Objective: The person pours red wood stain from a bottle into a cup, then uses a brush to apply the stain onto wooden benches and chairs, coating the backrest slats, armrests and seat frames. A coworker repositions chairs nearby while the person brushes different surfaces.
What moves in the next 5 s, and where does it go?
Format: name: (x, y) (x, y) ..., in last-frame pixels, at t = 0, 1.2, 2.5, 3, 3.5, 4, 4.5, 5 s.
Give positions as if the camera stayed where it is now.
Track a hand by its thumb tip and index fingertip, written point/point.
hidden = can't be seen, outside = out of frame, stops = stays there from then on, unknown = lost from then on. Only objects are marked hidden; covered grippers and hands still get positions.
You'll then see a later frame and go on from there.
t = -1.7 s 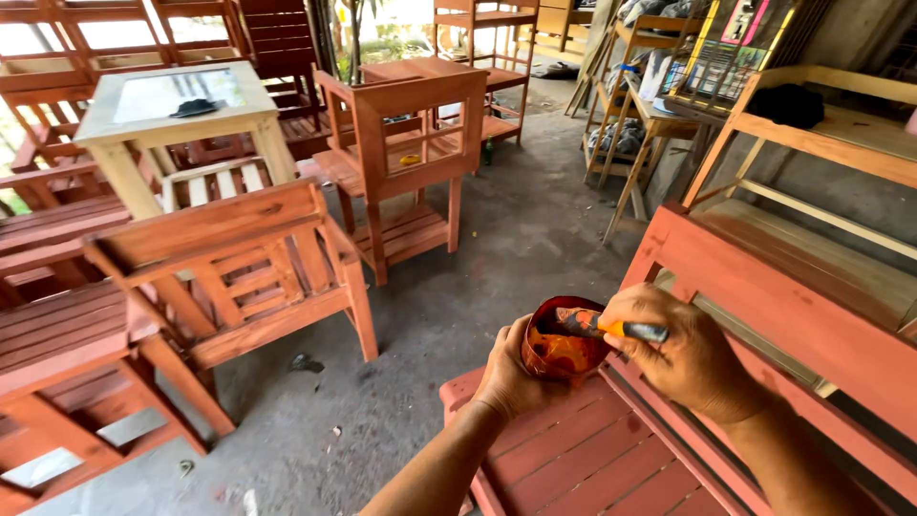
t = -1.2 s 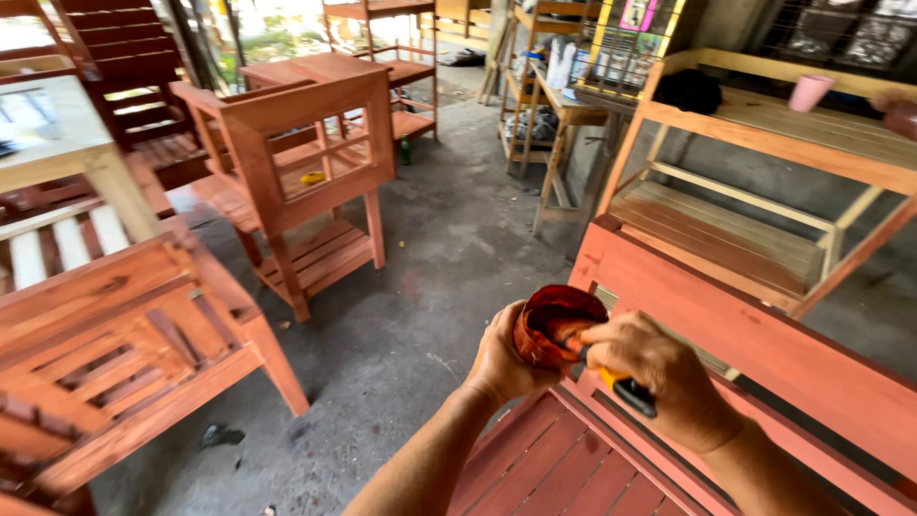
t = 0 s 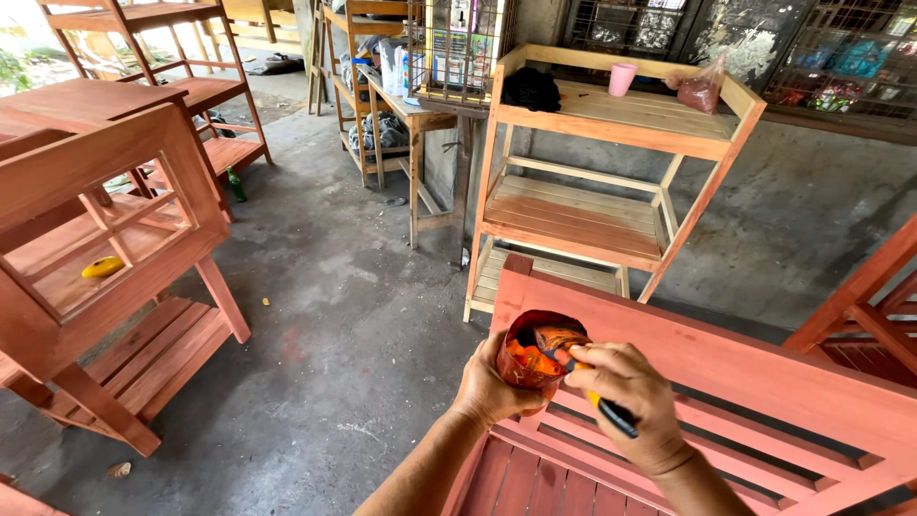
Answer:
red-stained plastic cup: (540, 351) (475, 323) (591, 355) (755, 388) (882, 431) outside outside outside
paintbrush with yellow and black handle: (582, 376) (576, 272) (732, 320) (912, 372) outside outside outside outside
left hand: (547, 394)/(519, 330) (488, 357)/(456, 308) (600, 394)/(569, 333) (782, 438)/(725, 363) (912, 487)/(843, 394) outside outside outside
right hand: (579, 380)/(570, 376) (589, 262)/(587, 269) (737, 309)/(741, 315) outside outside outside outside outside

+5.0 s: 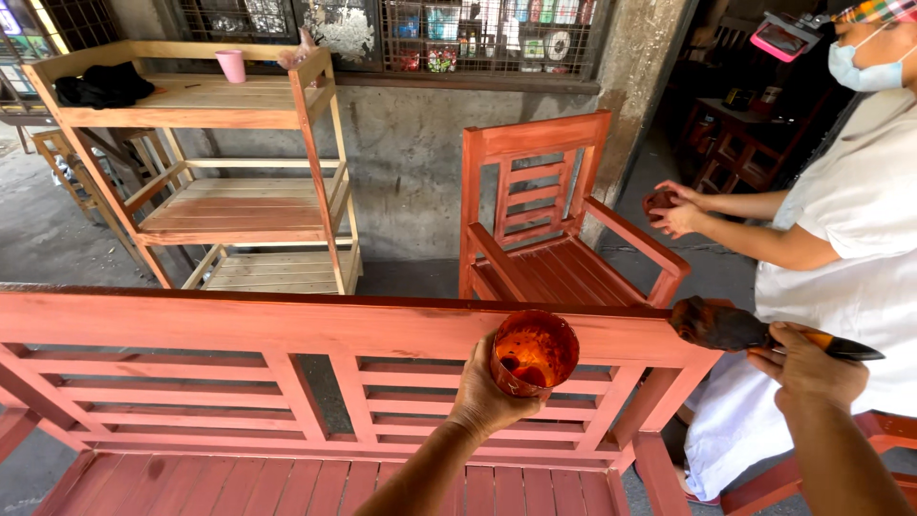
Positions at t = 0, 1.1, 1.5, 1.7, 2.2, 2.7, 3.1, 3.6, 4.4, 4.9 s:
red-stained plastic cup: (533, 354) (525, 354) (502, 365) (451, 369) (209, 365) (208, 378) (369, 382) (468, 380) (241, 385) (46, 396)
paintbrush with yellow and black handle: (767, 335) (723, 316) (741, 379) (650, 370) (338, 359) (354, 369) (616, 380) (790, 409) (412, 390) (138, 391)
left hand: (548, 397)/(509, 332) (543, 396)/(509, 335) (515, 409)/(485, 344) (465, 414)/(441, 343) (228, 400)/(199, 350) (229, 414)/(195, 368) (391, 421)/(350, 365) (495, 418)/(457, 364) (260, 425)/(231, 364) (83, 426)/(28, 382)
right hand: (778, 322)/(785, 329) (718, 325)/(721, 318) (737, 371)/(751, 378) (641, 361)/(651, 365) (325, 369)/(323, 360) (369, 384)/(360, 368) (618, 396)/(624, 382) (786, 418)/(790, 416) (397, 390)/(405, 385) (127, 407)/(119, 394)

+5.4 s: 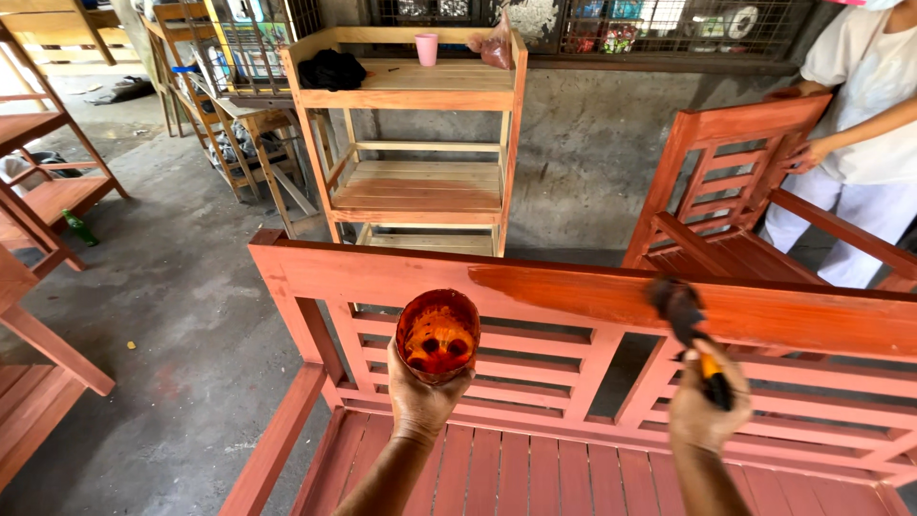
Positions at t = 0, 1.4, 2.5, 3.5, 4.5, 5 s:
red-stained plastic cup: (437, 335) (209, 330) (244, 324) (213, 319) (248, 334) (238, 345)
paintbrush with yellow and black handle: (695, 344) (303, 304) (364, 305) (280, 293) (386, 327) (322, 318)
left hand: (472, 365)/(421, 326) (239, 354)/(190, 319) (269, 355)/(216, 315) (240, 343)/(188, 308) (273, 359)/(228, 324) (263, 371)/(218, 336)
right hand: (694, 355)/(702, 342) (300, 322)/(293, 306) (360, 318)/(357, 304) (283, 293)/(277, 287) (379, 338)/(375, 330) (321, 332)/(316, 324)

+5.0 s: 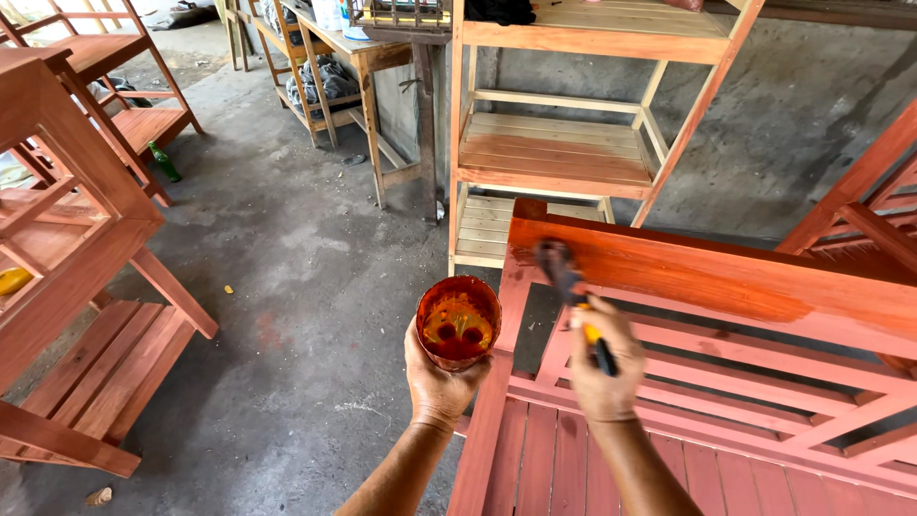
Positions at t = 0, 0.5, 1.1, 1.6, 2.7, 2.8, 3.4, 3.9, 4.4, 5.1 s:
red-stained plastic cup: (457, 322) (444, 311) (454, 319) (441, 325) (438, 323) (444, 320) (466, 304) (574, 311) (684, 319) (465, 292)
paintbrush with yellow and black handle: (579, 305) (538, 317) (517, 367) (510, 347) (509, 347) (514, 338) (550, 312) (752, 335) outside (600, 309)
left hand: (489, 356)/(431, 309) (472, 341)/(414, 295) (473, 351)/(423, 307) (463, 352)/(409, 317) (460, 351)/(407, 313) (466, 350)/(410, 310) (497, 338)/(434, 291) (601, 350)/(537, 295) (709, 360)/(648, 297) (491, 330)/(434, 275)
right hand: (573, 321)/(576, 312) (539, 354)/(530, 345) (528, 386)/(513, 378) (517, 359)/(512, 357) (518, 359)/(510, 353) (522, 346)/(513, 338) (556, 325)/(555, 314) (758, 353)/(764, 342) outside (572, 314)/(591, 312)

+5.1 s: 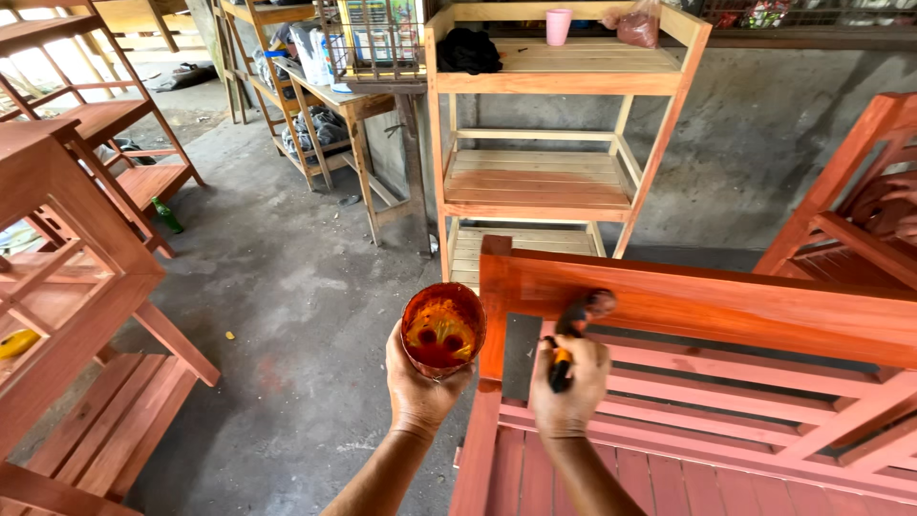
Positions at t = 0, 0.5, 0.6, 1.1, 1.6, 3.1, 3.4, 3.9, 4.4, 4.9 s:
red-stained plastic cup: (441, 330) (467, 331) (502, 332) (686, 346) (567, 334) (885, 391) outside (797, 388) (797, 388) outside
paintbrush with yellow and black handle: (569, 338) (587, 331) (652, 339) outside (791, 337) outside outside outside outside outside
left hand: (468, 364)/(411, 316) (495, 371)/(436, 322) (532, 365)/(469, 316) (719, 385)/(645, 328) (592, 367)/(524, 321) outside/(840, 373) outside/(889, 368) (833, 431)/(754, 373) (833, 430)/(757, 375) outside
right hand: (544, 344)/(560, 341) (585, 347)/(592, 339) (650, 354)/(657, 347) outside (763, 349)/(784, 340) outside outside outside (912, 464)/outside outside

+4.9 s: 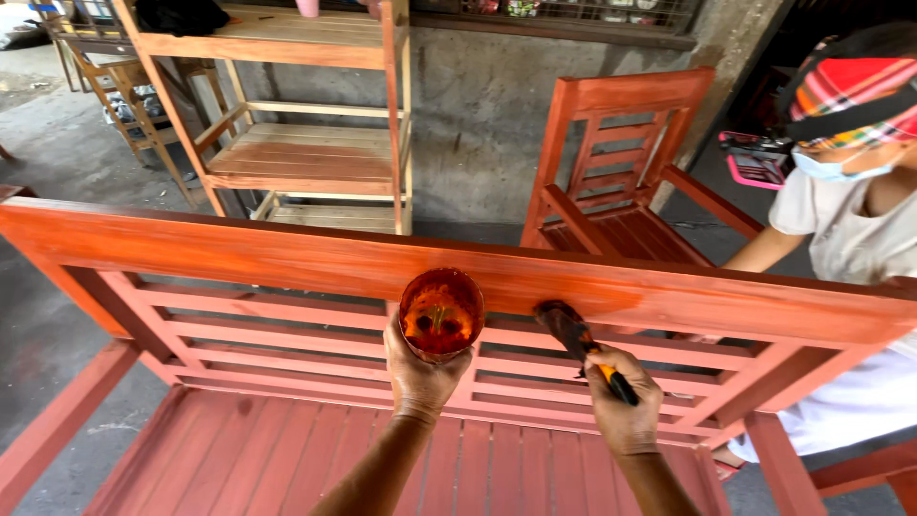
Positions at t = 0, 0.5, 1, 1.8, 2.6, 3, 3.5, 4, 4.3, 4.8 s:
red-stained plastic cup: (440, 314) (537, 317) (596, 322) (562, 328) (410, 302) (458, 295) (576, 300) (489, 278) (363, 267) (304, 268)
paintbrush with yellow and black handle: (589, 353) (741, 371) (839, 390) (840, 373) (494, 349) (621, 348) outside (666, 333) (510, 313) (424, 304)
left hand: (471, 343)/(407, 304) (565, 354)/(503, 301) (621, 361)/(560, 304) (584, 362)/(528, 308) (440, 338)/(373, 288) (485, 333)/(421, 283) (605, 336)/(541, 283) (517, 315)/(450, 262) (397, 299)/(324, 253) (344, 298)/(266, 256)
right hand: (588, 364)/(592, 356) (741, 377)/(745, 371) (836, 393)/(846, 398) (824, 370)/(848, 375) (487, 361)/(491, 354) (617, 361)/(619, 351) (906, 381)/outside (636, 335)/(657, 332) (474, 324)/(490, 315) (419, 320)/(420, 312)

